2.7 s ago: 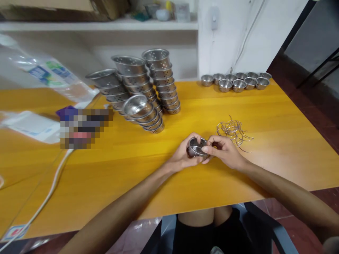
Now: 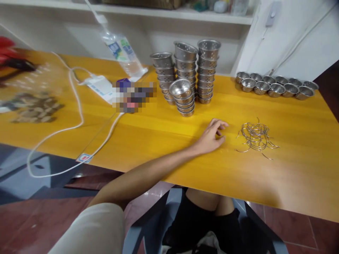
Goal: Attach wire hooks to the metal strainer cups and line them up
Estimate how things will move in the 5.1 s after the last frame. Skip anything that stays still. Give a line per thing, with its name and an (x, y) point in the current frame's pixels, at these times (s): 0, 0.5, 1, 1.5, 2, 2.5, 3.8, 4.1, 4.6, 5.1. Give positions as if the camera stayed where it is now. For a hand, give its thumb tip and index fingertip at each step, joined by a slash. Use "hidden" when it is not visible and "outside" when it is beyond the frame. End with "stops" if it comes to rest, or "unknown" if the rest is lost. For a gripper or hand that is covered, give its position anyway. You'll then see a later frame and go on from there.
perforated steel strainer cup: (181, 90) (181, 90) (180, 88) (179, 85) (222, 118) (224, 131) (228, 139) (228, 140) (228, 144) (228, 137)
left hand: (223, 136)/(228, 128) (222, 134)/(228, 128) (189, 92)/(182, 85) (186, 90)/(184, 93) (220, 125)/(219, 123) (224, 140)/(221, 130) (230, 152)/(229, 129) (230, 152)/(229, 129) (231, 155)/(234, 137) (230, 147)/(229, 129)

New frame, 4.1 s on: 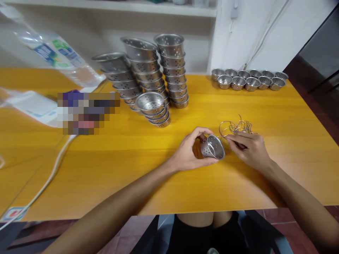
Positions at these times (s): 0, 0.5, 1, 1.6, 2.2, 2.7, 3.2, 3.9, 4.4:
curved wire hook: (217, 139) (214, 147) (216, 141) (216, 140) (217, 139) (218, 139) (219, 140) (215, 144) (216, 138)
left hand: (217, 162)/(212, 136) (219, 165)/(218, 143) (216, 156)/(211, 135) (218, 159)/(213, 135) (218, 159)/(212, 135) (218, 159)/(213, 136) (216, 157)/(217, 136) (216, 162)/(217, 138) (215, 157)/(214, 133)
right hand: (230, 138)/(225, 141) (229, 142)/(218, 139) (232, 137)/(225, 135) (227, 135)/(221, 137) (229, 134)/(222, 134) (230, 133)/(221, 133) (228, 144)/(223, 140) (214, 153)/(222, 153) (220, 143)/(221, 136)

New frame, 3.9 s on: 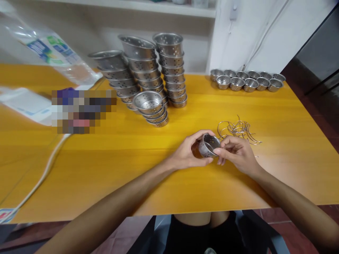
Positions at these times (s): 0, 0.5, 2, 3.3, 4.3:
perforated steel strainer cup: (209, 146) (209, 143) (273, 92) stops
perforated steel strainer cup: (138, 47) (138, 47) (138, 47) (177, 68) (203, 134)
left hand: (214, 162)/(215, 138) (213, 157)/(212, 133) (203, 138)/(208, 130) (197, 132)/(195, 124) (208, 148)/(203, 123)
right hand: (212, 153)/(220, 153) (218, 143)/(220, 136) (289, 97)/(286, 89) (168, 85)/(153, 43) (235, 119)/(229, 120)

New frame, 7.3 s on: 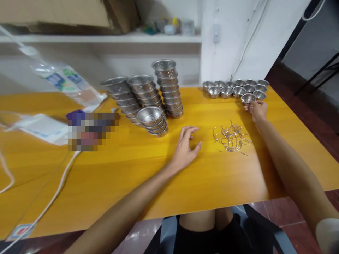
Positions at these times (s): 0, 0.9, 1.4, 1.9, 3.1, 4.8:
perforated steel strainer cup: (164, 68) (164, 68) (164, 68) (164, 68) (198, 133) (200, 138)
right hand: (247, 96)/(255, 99) (252, 97)/(254, 98) (262, 104)/(270, 95) (269, 89)/(266, 83) (205, 139)/(201, 130) (226, 129)/(222, 129)

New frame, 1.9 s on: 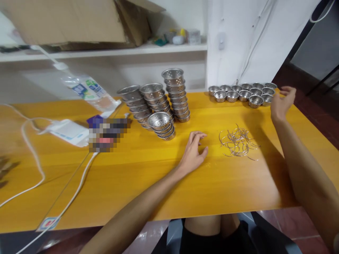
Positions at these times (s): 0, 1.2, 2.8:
perforated steel strainer cup: (173, 76) (204, 137) (206, 142)
left hand: (205, 147)/(207, 137) (209, 145)/(203, 131) unknown
right hand: (277, 92)/(274, 86) (212, 143)/(208, 134) (232, 133)/(228, 133)

